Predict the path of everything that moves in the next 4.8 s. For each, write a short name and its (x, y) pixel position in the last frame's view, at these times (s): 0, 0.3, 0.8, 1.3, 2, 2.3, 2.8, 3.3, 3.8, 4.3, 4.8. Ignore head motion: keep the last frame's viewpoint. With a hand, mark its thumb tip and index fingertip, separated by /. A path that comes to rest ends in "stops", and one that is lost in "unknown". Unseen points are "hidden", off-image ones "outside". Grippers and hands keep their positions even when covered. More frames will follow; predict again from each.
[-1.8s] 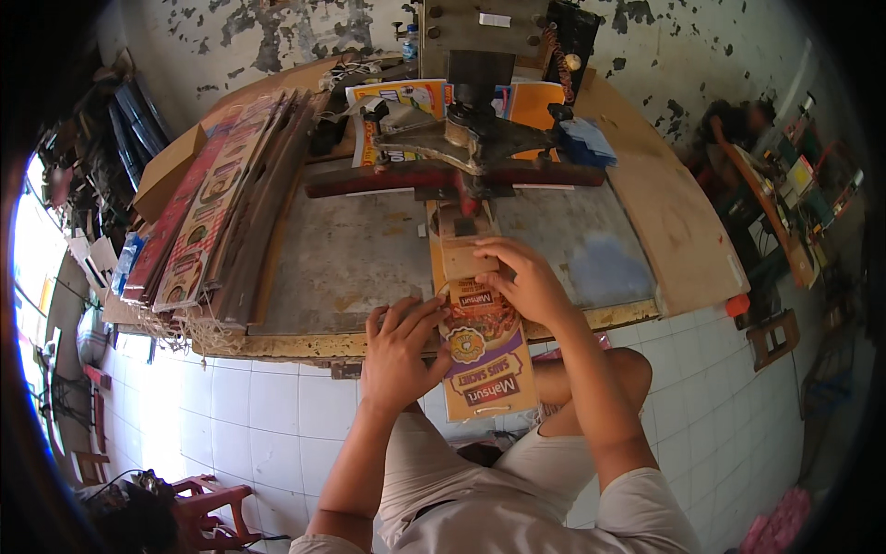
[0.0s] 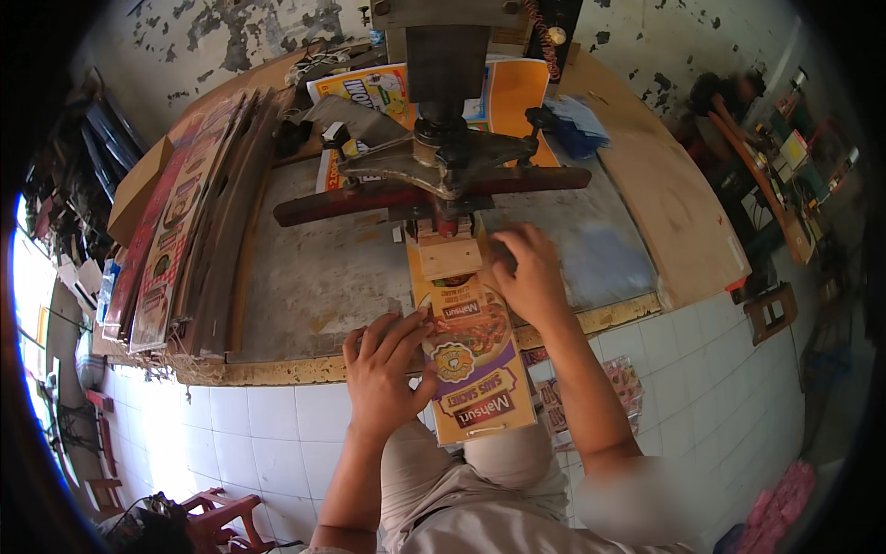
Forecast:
wooden jig block with cutout: (448, 252) (448, 253) (445, 253) (448, 253) (453, 253) (452, 252) (455, 250) (454, 251) (451, 251) (462, 287) (638, 256)
left hand: (424, 368)/(426, 328) (421, 367)/(426, 327) (421, 368)/(426, 327) (402, 302)/(408, 273) (406, 281)/(414, 254) (410, 282)/(414, 254) (408, 263)/(407, 237) (409, 261)/(404, 237) (403, 272)/(401, 235) (422, 345)/(423, 311) (393, 376)/(372, 350)
right hand: (499, 259)/(495, 241) (492, 264)/(485, 241) (491, 263)/(485, 238) (477, 274)/(477, 239) (480, 273)/(479, 239) (480, 273)/(479, 238) (480, 272)/(480, 236) (480, 274)/(480, 239) (473, 276)/(478, 240) (487, 326)/(491, 291) (632, 285)/(647, 272)

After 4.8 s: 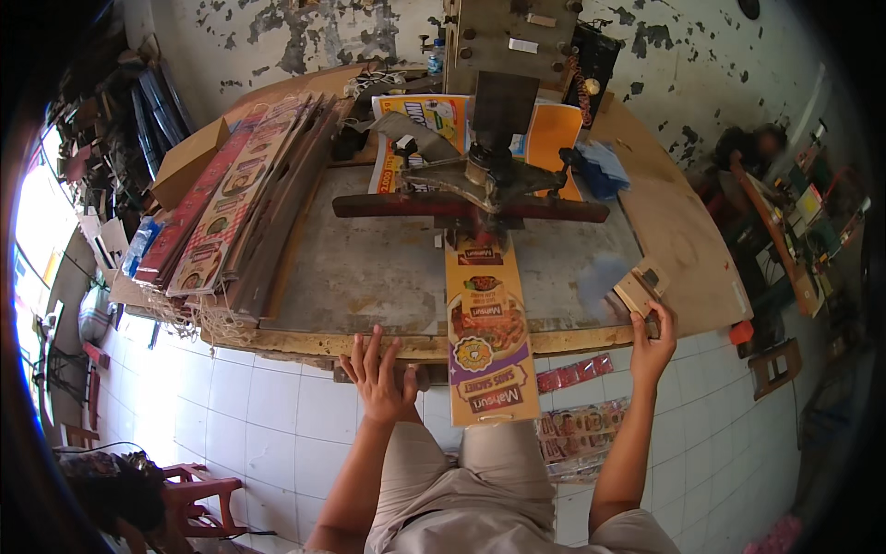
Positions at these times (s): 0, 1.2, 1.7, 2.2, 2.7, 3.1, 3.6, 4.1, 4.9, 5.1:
right hand: (634, 313)/(649, 303) (548, 364)/(566, 341) unknown

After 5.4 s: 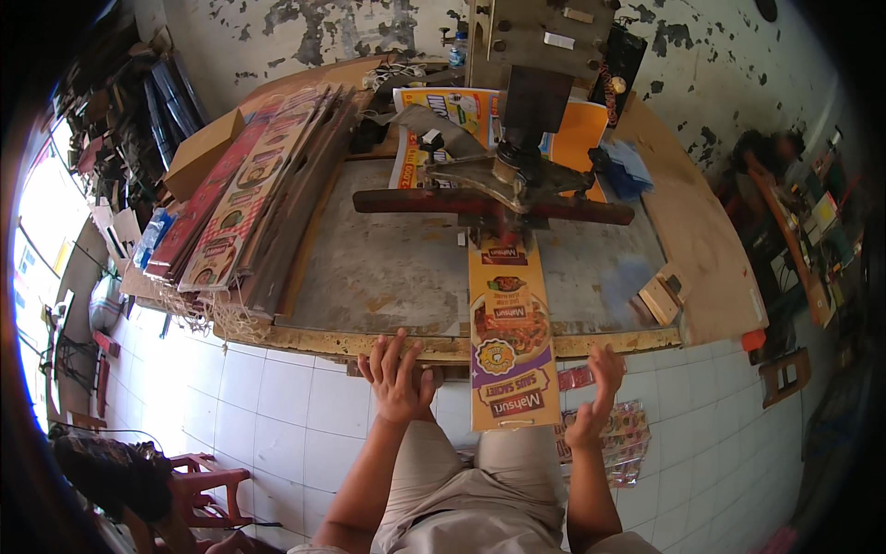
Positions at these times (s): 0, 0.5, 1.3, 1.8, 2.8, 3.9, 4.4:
long yellow Mahsuri display card: (509, 310) (509, 310) (520, 303) (522, 306) (522, 280) (521, 264) (511, 259)
left hand: (426, 370)/(413, 344) (426, 305)/(422, 280) (477, 181)/(463, 161) (494, 186)/(489, 168) (491, 157)/(487, 134) (486, 154)/(481, 134) (467, 187)/(465, 170)
right hand: (576, 402)/(586, 357) (515, 434)/(535, 381) (520, 423)/(539, 370) (524, 427)/(543, 373) (528, 395)/(548, 346) (528, 372)/(544, 323) (526, 363)/(536, 310)

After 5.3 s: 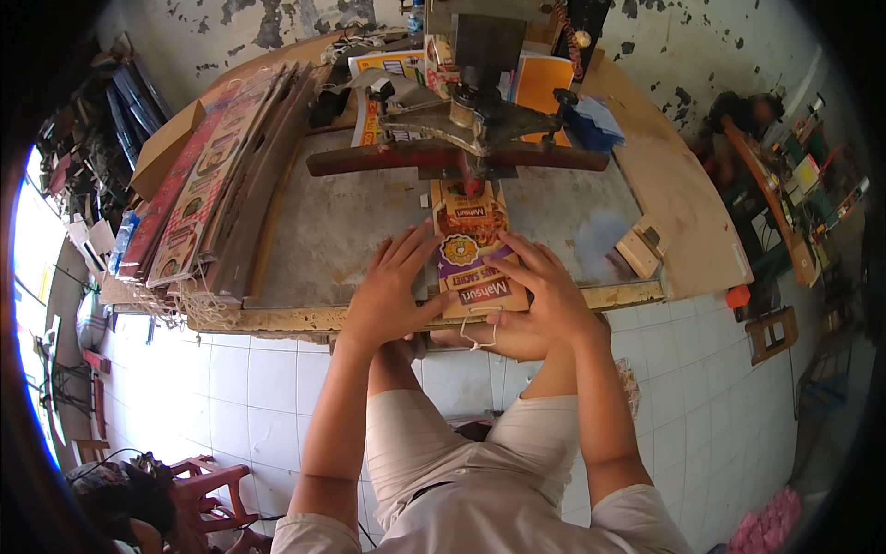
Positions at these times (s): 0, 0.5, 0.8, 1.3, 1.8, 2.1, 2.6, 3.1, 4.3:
wooden jig block with cutout: (641, 248) (641, 248) (641, 248) (641, 248) (641, 248) (641, 248) (641, 248) (641, 249) (503, 267)
right hand: (493, 319)/(487, 262) (489, 323)/(487, 262) (488, 324)/(484, 260) (486, 327)/(484, 262) (484, 328)/(485, 264) (485, 327)/(485, 262) (485, 324)/(485, 262) (622, 265)/(636, 246) (510, 315)/(513, 287)

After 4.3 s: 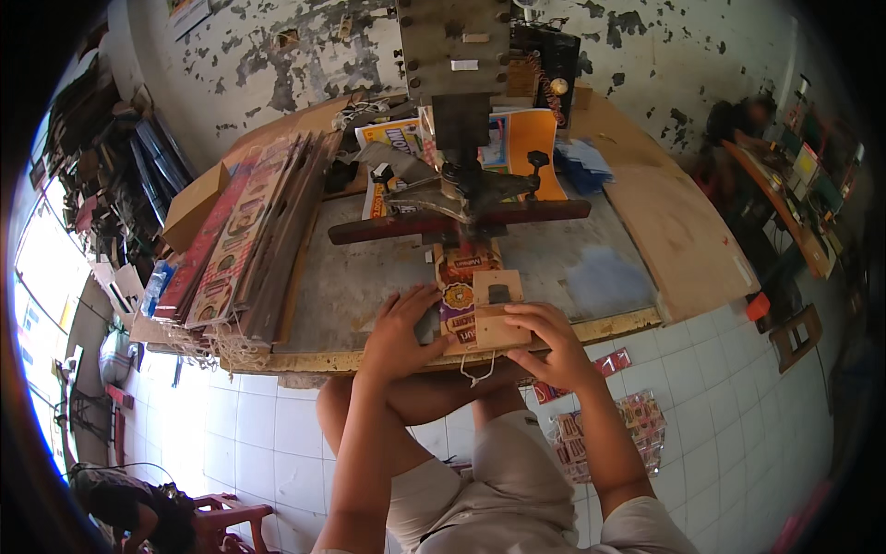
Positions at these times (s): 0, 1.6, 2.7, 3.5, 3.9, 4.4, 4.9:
small clear plastic sheet: hidden hidden (599, 282) (599, 282) (601, 284) (595, 277) (595, 236)
right hand: (509, 352)/(510, 326) (552, 310)/(555, 296) (602, 282)/(609, 268) (617, 275)/(616, 272) (627, 276)/(626, 272) (613, 266)/(620, 264) (625, 252)/(627, 243)

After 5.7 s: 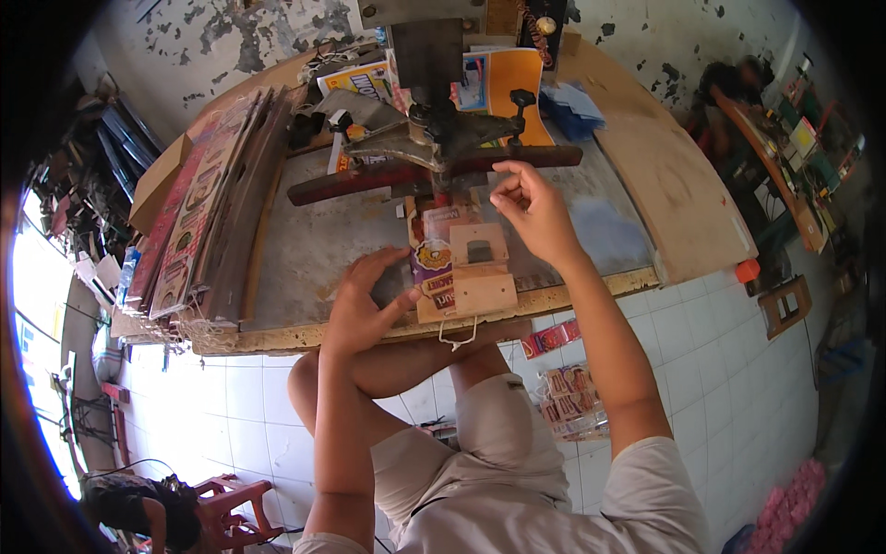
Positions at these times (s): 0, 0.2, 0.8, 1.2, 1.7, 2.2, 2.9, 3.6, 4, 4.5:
small clear plastic sheet: (464, 201) (455, 211) (450, 209) (447, 209) (448, 209) (449, 209) (444, 209) hidden hidden hidden
right hand: (492, 200)/(493, 173) (491, 202)/(493, 174) (497, 254)/(481, 221) (497, 256)/(485, 210) (500, 262)/(485, 216) (488, 272)/(483, 212) (489, 277)/(481, 217) (515, 244)/(512, 211) (516, 242)/(515, 209) (506, 252)/(493, 217)

